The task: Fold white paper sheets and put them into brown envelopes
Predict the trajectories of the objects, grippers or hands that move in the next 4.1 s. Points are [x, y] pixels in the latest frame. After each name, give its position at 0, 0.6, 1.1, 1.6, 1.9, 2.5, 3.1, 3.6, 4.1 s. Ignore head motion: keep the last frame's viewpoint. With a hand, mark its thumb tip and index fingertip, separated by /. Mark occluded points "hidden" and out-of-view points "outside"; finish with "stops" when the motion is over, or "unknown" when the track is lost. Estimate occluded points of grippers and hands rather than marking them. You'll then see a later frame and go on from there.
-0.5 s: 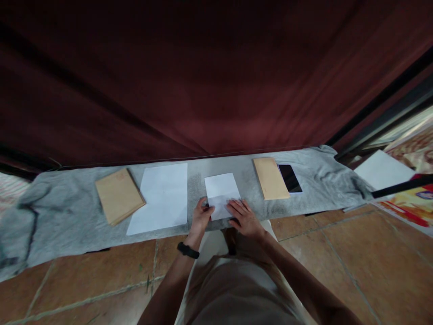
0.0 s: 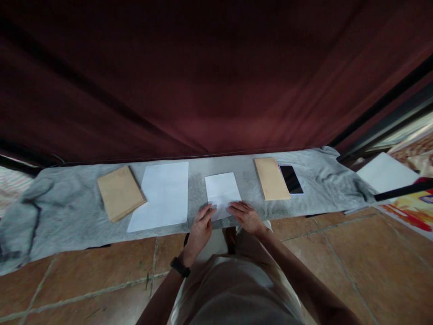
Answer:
folded white paper sheet: [223, 194] [223, 189] [222, 189] [221, 187] stops
left hand: [207, 220]/[217, 210] [211, 210]/[213, 209] [209, 198]/[210, 203] [209, 193]/[208, 196] [208, 190]/[207, 193] [208, 184]/[207, 187] stops
right hand: [235, 214]/[226, 210] [238, 207]/[235, 205] [238, 194]/[237, 198] [236, 189]/[237, 191] [235, 186]/[237, 188] [234, 181]/[237, 183] stops

